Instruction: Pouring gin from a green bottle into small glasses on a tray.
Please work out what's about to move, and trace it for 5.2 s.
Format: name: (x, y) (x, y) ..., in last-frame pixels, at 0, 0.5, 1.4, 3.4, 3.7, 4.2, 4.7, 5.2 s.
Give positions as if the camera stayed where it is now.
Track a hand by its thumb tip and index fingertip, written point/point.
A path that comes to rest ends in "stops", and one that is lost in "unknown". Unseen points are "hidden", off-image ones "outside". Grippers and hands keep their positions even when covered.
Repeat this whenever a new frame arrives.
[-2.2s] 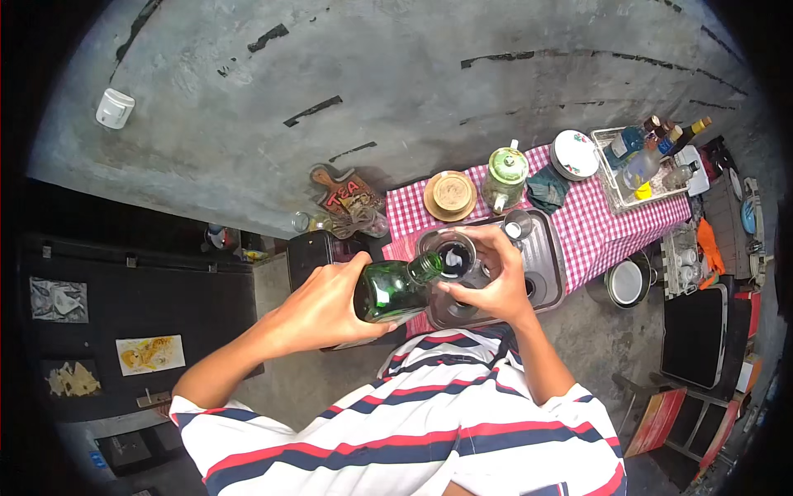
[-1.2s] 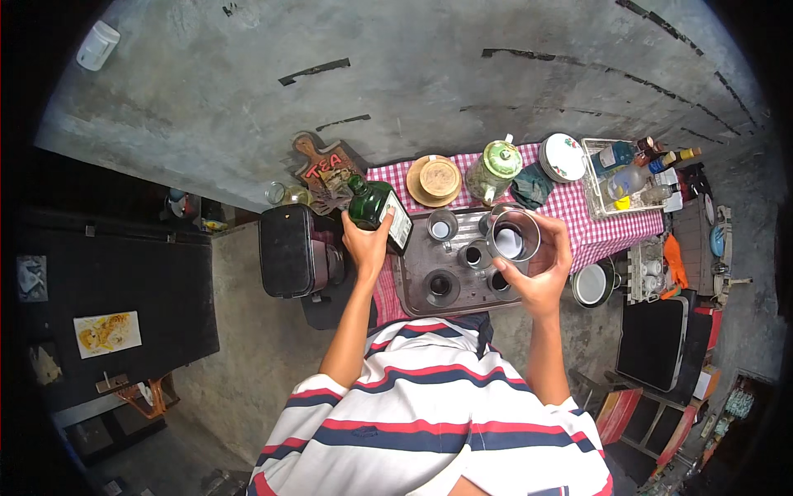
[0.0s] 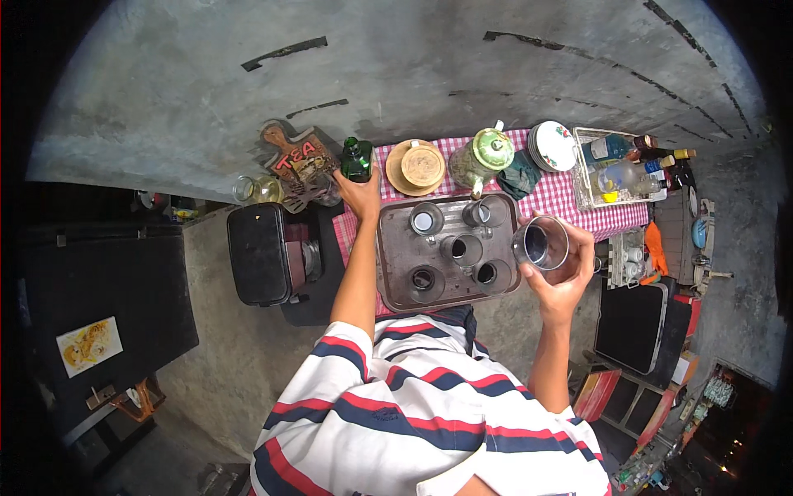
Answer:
green glass gin bottle: (357, 162) (361, 172) (362, 181) stops
clear measuring glass: (541, 243) (545, 238) (519, 242) (473, 249) stops
left hand: (375, 164)/(346, 167) (381, 174)/(350, 175) (384, 232)/(355, 210) (456, 283)/(455, 255) stops
right hand: (517, 267)/(558, 224) (522, 258)/(562, 217) (503, 257)/(532, 228) (475, 261)/(476, 234) (476, 262)/(475, 235) (477, 261)/(473, 233) (472, 263)/(469, 230) (469, 257)/(480, 229)

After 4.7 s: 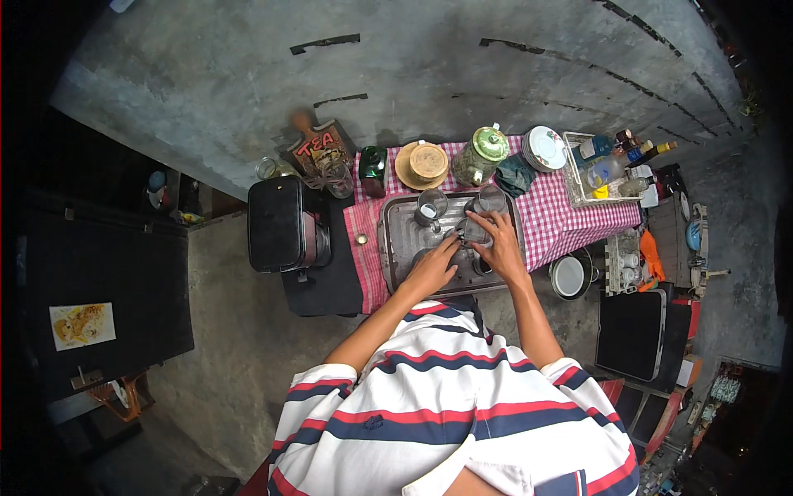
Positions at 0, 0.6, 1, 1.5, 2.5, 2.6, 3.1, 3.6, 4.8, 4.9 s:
clear measuring glass: (477, 229) (476, 228) (474, 231) (474, 231) (702, 56) (712, 45) (656, 115) (640, 156) (656, 156) (654, 154)
left hand: (455, 268)/(458, 242) (454, 267)/(456, 240) (455, 268)/(456, 240) (454, 268)/(456, 242) (458, 270)/(460, 243) (458, 270)/(460, 243) (431, 246)/(427, 224) (373, 192)/(351, 178) (376, 178)/(345, 178) (376, 178)/(343, 179)
right hand: (473, 246)/(470, 212) (471, 236)/(481, 209) (467, 239)/(479, 214) (468, 237)/(481, 214) (731, 100)/(707, 40) unknown

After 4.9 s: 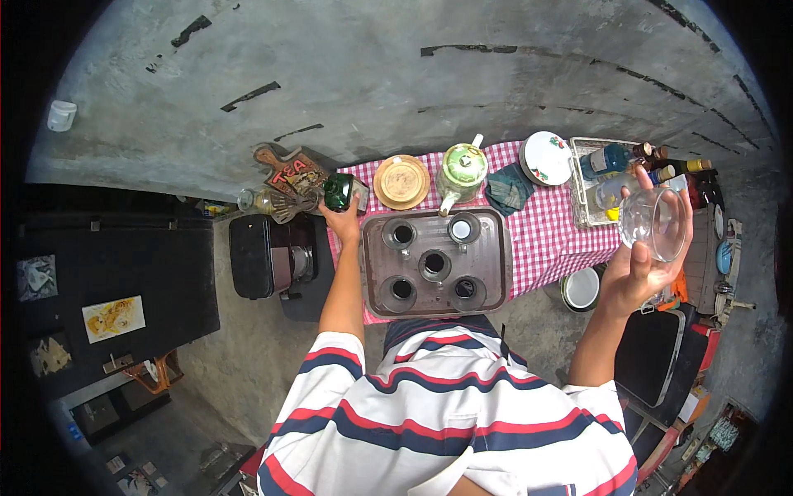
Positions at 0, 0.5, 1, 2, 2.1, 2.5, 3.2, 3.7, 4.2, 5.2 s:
green glass gin bottle: (343, 193) (344, 193) (334, 191) (310, 301) (333, 316) (380, 348) (389, 337) (392, 328) (393, 326) (391, 332)
clear measuring glass: (650, 222) (650, 215) (654, 215) (563, 250) (555, 263) (501, 295) (491, 296) (484, 285) (481, 284) (473, 287)
left hand: (357, 195)/(326, 196) (358, 193)/(332, 198) (350, 189)/(324, 192) (333, 318)/(284, 252) (346, 342)/(301, 267) (383, 379)/(341, 306) (374, 371)/(345, 299) (372, 364)/(346, 293) (368, 357)/(348, 292) (361, 366)/(341, 301)
right hand: (637, 242)/(680, 188) (636, 237)/(680, 174) (640, 238)/(686, 175) (525, 294)/(587, 187) (511, 308)/(575, 200) (471, 346)/(511, 240) (464, 332)/(503, 255) (463, 321)/(492, 247) (462, 316)/(486, 245) (457, 317)/(476, 254)

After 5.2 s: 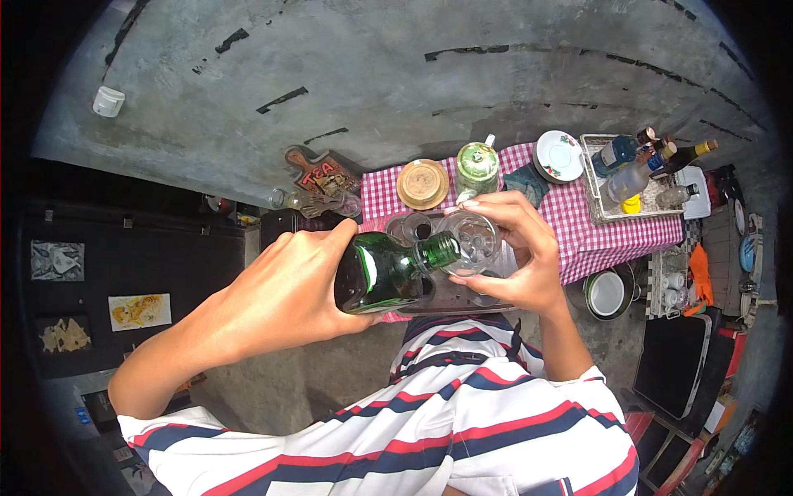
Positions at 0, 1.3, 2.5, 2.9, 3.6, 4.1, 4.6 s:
green glass gin bottle: (387, 269) (382, 277) (334, 260) (301, 252) (342, 274) (354, 280) (359, 277)
clear measuring glass: (470, 243) (469, 247) (486, 236) (491, 243) (468, 245) (457, 239) (448, 229)
left hand: (363, 317)/(349, 253) (363, 325)/(346, 262) (351, 282)/(323, 239) (310, 252)/(287, 245) (353, 274)/(332, 274) (365, 283)/(346, 280) (370, 282)/(350, 276)
right hand: (458, 276)/(469, 209) (455, 281)/(465, 213) (465, 278)/(486, 194) (470, 281)/(493, 198) (446, 278)/(481, 197) (436, 268)/(470, 201) (433, 251)/(457, 204)

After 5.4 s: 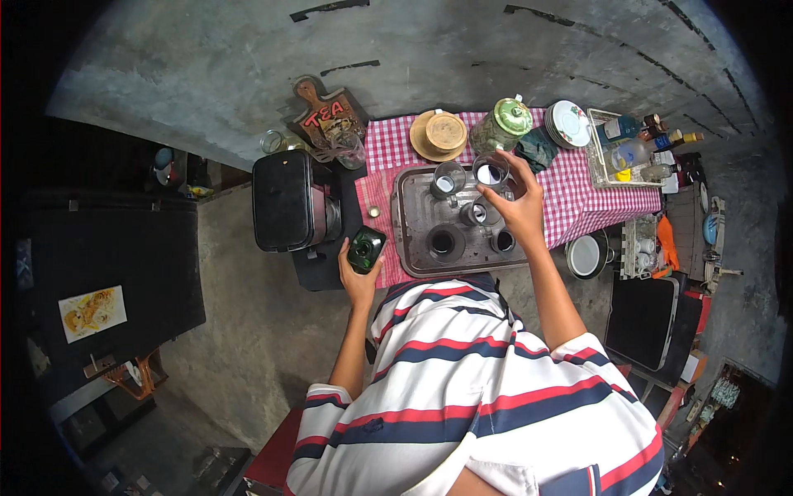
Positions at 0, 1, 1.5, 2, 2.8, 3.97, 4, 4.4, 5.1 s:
clear measuring glass: (491, 172) (472, 179) (466, 181) (465, 182) (460, 180) stops
left hand: (381, 258)/(349, 241) (431, 240)/(428, 220) (456, 224)/(452, 199) (457, 228)/(452, 205) (457, 228)/(452, 207) stops
right hand: (480, 188)/(496, 152) (464, 194)/(471, 162) (461, 196)/(463, 163) (461, 196)/(460, 162) (459, 195)/(455, 163) (457, 194)/(449, 159) stops

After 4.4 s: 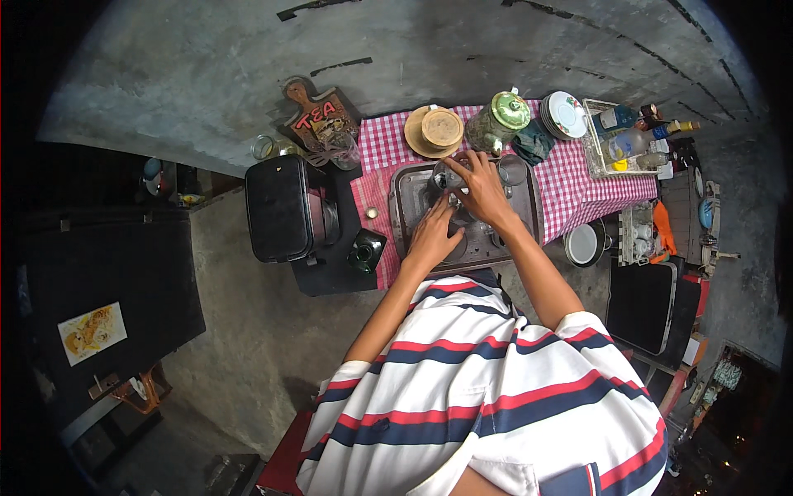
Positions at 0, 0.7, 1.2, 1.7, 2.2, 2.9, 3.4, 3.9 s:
clear measuring glass: (455, 175) (455, 175) (458, 176) (465, 174) (489, 174) (503, 190) (523, 202) (549, 204)
left hand: (462, 231)/(452, 206) (461, 231)/(452, 209) (462, 231)/(451, 207) (460, 232)/(452, 207) (459, 231)/(453, 205) (426, 239)/(421, 214) (373, 254)/(351, 232) (377, 258)/(349, 237)
right hand: (457, 190)/(446, 156) (457, 190)/(446, 155) (458, 191)/(449, 157) (460, 190)/(462, 155) (479, 185)/(497, 158) (494, 201)/(512, 177) (512, 206)/(532, 183) (537, 209)/(556, 186)

